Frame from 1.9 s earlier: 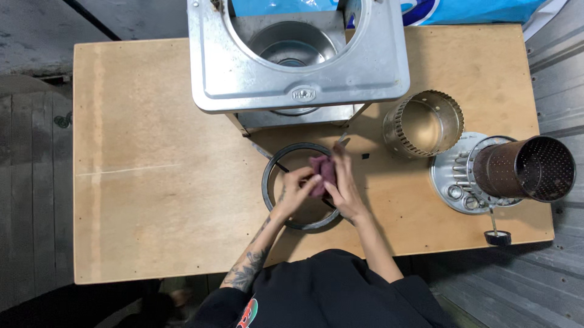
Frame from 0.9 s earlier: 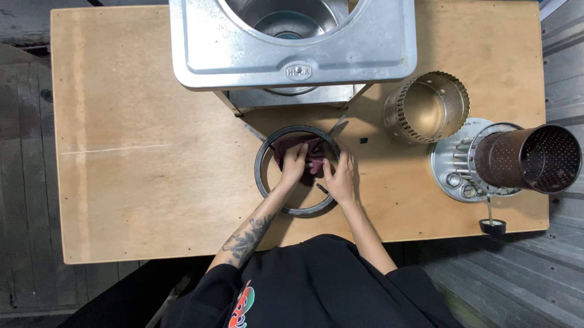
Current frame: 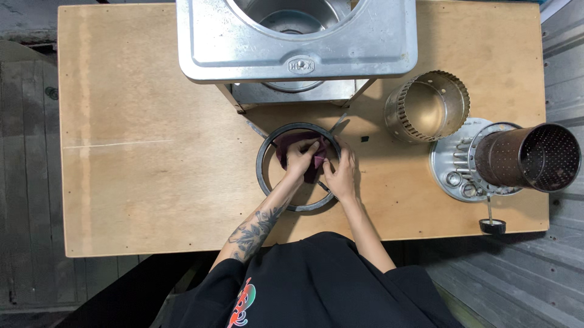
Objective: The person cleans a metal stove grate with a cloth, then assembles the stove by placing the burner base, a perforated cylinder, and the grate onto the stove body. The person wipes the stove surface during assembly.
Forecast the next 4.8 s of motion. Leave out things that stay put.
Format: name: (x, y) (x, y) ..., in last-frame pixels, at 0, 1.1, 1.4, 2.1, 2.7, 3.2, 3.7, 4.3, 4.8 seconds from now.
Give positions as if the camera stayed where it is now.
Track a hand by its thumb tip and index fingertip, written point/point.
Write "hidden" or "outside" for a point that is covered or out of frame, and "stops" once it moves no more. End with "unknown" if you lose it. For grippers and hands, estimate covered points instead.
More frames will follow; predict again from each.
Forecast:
round metal stove grate: (300, 167) (301, 168) (304, 169) (305, 167) (307, 170) (309, 169) (311, 175) stops
maroon cloth: (303, 153) (301, 143) (304, 157) (305, 151) (336, 141) (333, 145) (361, 152) (300, 127) (272, 134)
left hand: (317, 143)/(318, 140) (320, 146)/(316, 142) (302, 145)/(301, 133) (302, 162)/(305, 151) (272, 151)/(266, 134) (274, 152)/(270, 136) (275, 156)/(274, 144) (276, 155)/(273, 143) (278, 155)/(273, 150)
right hand: (326, 160)/(337, 138) (328, 159)/(338, 140) (333, 158)/(346, 143) (311, 174)/(302, 145) (329, 157)/(325, 135) (330, 155)/(339, 149) (364, 153)/(367, 143) (305, 136)/(305, 130) (282, 135)/(282, 129)

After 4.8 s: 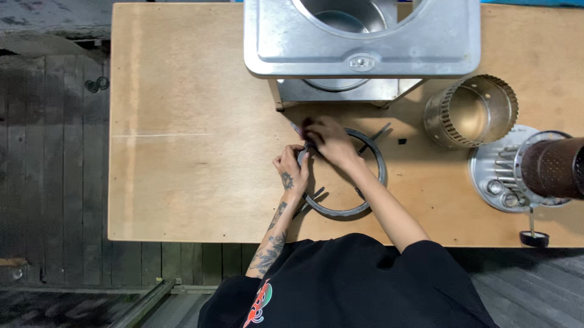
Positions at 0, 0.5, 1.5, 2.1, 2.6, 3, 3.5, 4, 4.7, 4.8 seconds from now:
round metal stove grate: (343, 172) (341, 169) (343, 169) (340, 169) (342, 171) (338, 178) (341, 191) (354, 178) (250, 172) (245, 170)
maroon cloth: (309, 129) (293, 125) (294, 126) (407, 148) (441, 178) stops
left hand: (307, 152)/(302, 147) (307, 151)/(301, 145) (308, 150)/(303, 148) (304, 149)/(300, 146) (301, 156)/(299, 148) (271, 163)/(293, 172) (290, 179)/(295, 154) (308, 172)/(302, 141) (203, 173)/(201, 151) (198, 172)/(195, 148)
right hand: (313, 132)/(313, 126) (300, 130)/(301, 127) (300, 128)/(302, 124) (407, 149)/(407, 146) (382, 158)/(375, 155) (398, 164)/(374, 170) (379, 195)/(385, 198) (390, 187)/(388, 167) (519, 181)/(514, 185) (562, 198)/(581, 205)

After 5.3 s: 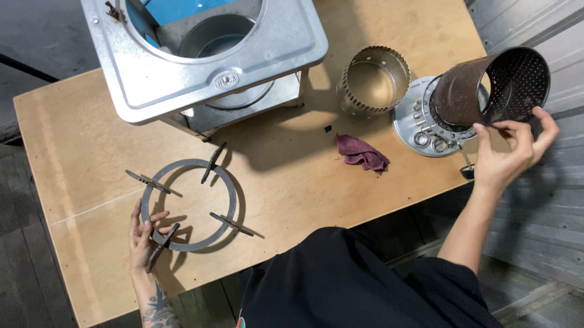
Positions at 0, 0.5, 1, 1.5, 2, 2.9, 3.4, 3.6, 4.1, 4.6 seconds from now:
dark perforated cylinder: (491, 88) (299, 151) (296, 145) stops
silver burner base with knob: (433, 117) (433, 117) (433, 117) (433, 117) (433, 117) (464, 132) (304, 165) (260, 174) (249, 173) (250, 175)
small metal cap: (440, 145) (440, 145) (440, 145) hidden hidden (487, 195) (399, 188) (345, 184) (273, 173) hidden
left hand: (147, 220)/(141, 200) (144, 218)/(137, 198) (150, 221)/(134, 199) (171, 200)/(148, 192) (249, 173)/(250, 164) (326, 166)/(315, 139) (255, 175)/(261, 163) (215, 201)/(220, 185) (207, 200)/(217, 188) (202, 200)/(215, 185)
right hand: (471, 129)/(492, 130) (316, 179)/(321, 167) (382, 144)/(388, 128) (432, 154)/(429, 140) (455, 157)/(467, 153) (466, 180)/(467, 192) (364, 203)/(363, 198) (353, 190)/(333, 176) (281, 181)/(280, 161) (300, 177)/(291, 165)

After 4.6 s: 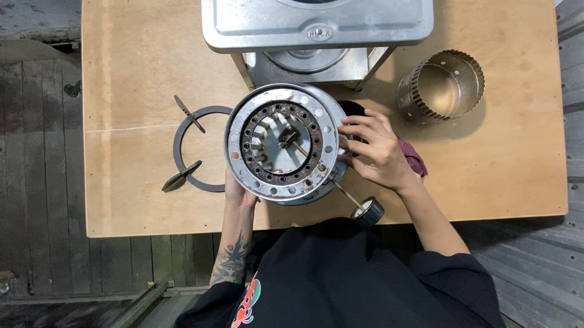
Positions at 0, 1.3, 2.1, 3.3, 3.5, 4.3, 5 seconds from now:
dark perforated cylinder: (353, 111) (353, 111) (353, 111) (491, 156) (499, 154) stops
silver burner base with knob: (286, 144) (295, 150) (301, 143) (291, 140) (302, 146) (375, 155) (359, 156)
square metal stove body: (316, 33) (316, 33) (316, 33) (316, 33) (316, 33) (316, 33) (345, 17)
left hand: (235, 153)/(251, 142) (245, 147)/(256, 137) (239, 141)/(251, 128) (240, 140)/(254, 131) (250, 135)/(264, 129) (316, 85)/(287, 18) (352, 34)/outside
right hand: (346, 158)/(342, 143) (349, 168)/(347, 147) (349, 148)/(352, 141) (472, 173)/(494, 179) (453, 173)/(488, 167) (396, 190)/(393, 177) (388, 186)/(383, 174)

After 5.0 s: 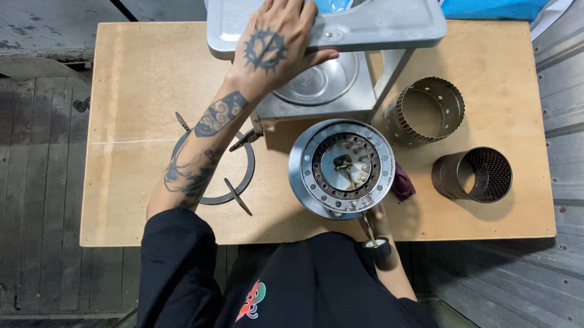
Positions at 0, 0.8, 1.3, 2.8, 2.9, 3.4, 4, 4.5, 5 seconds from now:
silver burner base with knob: (342, 169) (326, 99) (319, 84) (317, 103) (317, 104) (317, 93) (321, 94) (321, 103) (322, 79)
square metal stove body: (324, 44) (315, 23) (318, 18) (324, 31) stops
left hand: (333, 57)/(305, 16) (332, 122)/(307, 75) (329, 129)/(310, 91) (325, 82)/(342, 71) (325, 82)/(342, 71) (285, 86)/(303, 61) (283, 91)/(303, 64) (306, 85)/(329, 62) (330, 45)/(332, 29)
right hand: (371, 197)/(367, 185) (340, 154)/(335, 149) (332, 111)/(325, 105) (340, 107)/(354, 93) (342, 109)/(357, 92) (298, 81)/(326, 37) (320, 72)/(334, 44) (361, 81)/(358, 67) (357, 73)/(366, 53)

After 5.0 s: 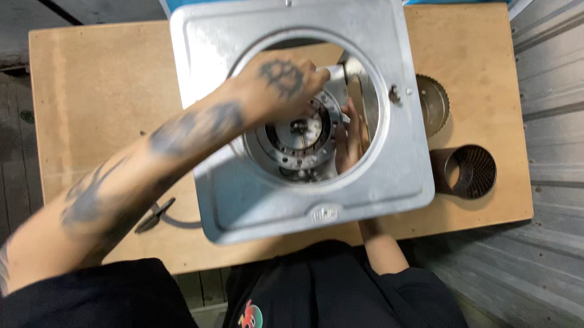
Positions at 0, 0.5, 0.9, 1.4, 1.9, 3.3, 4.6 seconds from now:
dark perforated cylinder: (465, 171) (465, 171) (465, 171) (465, 171) (465, 171) (457, 156) (276, 86)
silver burner base with knob: (301, 130) (290, 120) stops
square metal stove body: (303, 114) (303, 114) (303, 114) (299, 102) (306, 94) (292, 94) (292, 94)
left hand: (307, 107)/(308, 84) (286, 244)/(292, 237) (284, 213)/(288, 208) (229, 191)/(217, 167) (233, 193)/(232, 173) (376, 174)/(406, 144) (261, 124)/outside
right hand: (339, 128)/(348, 102) (297, 201)/(306, 188) (316, 217)/(327, 197) (394, 168)/(363, 152) (378, 174)/(374, 161) (437, 179)/(475, 128) (298, 133)/(262, 59)

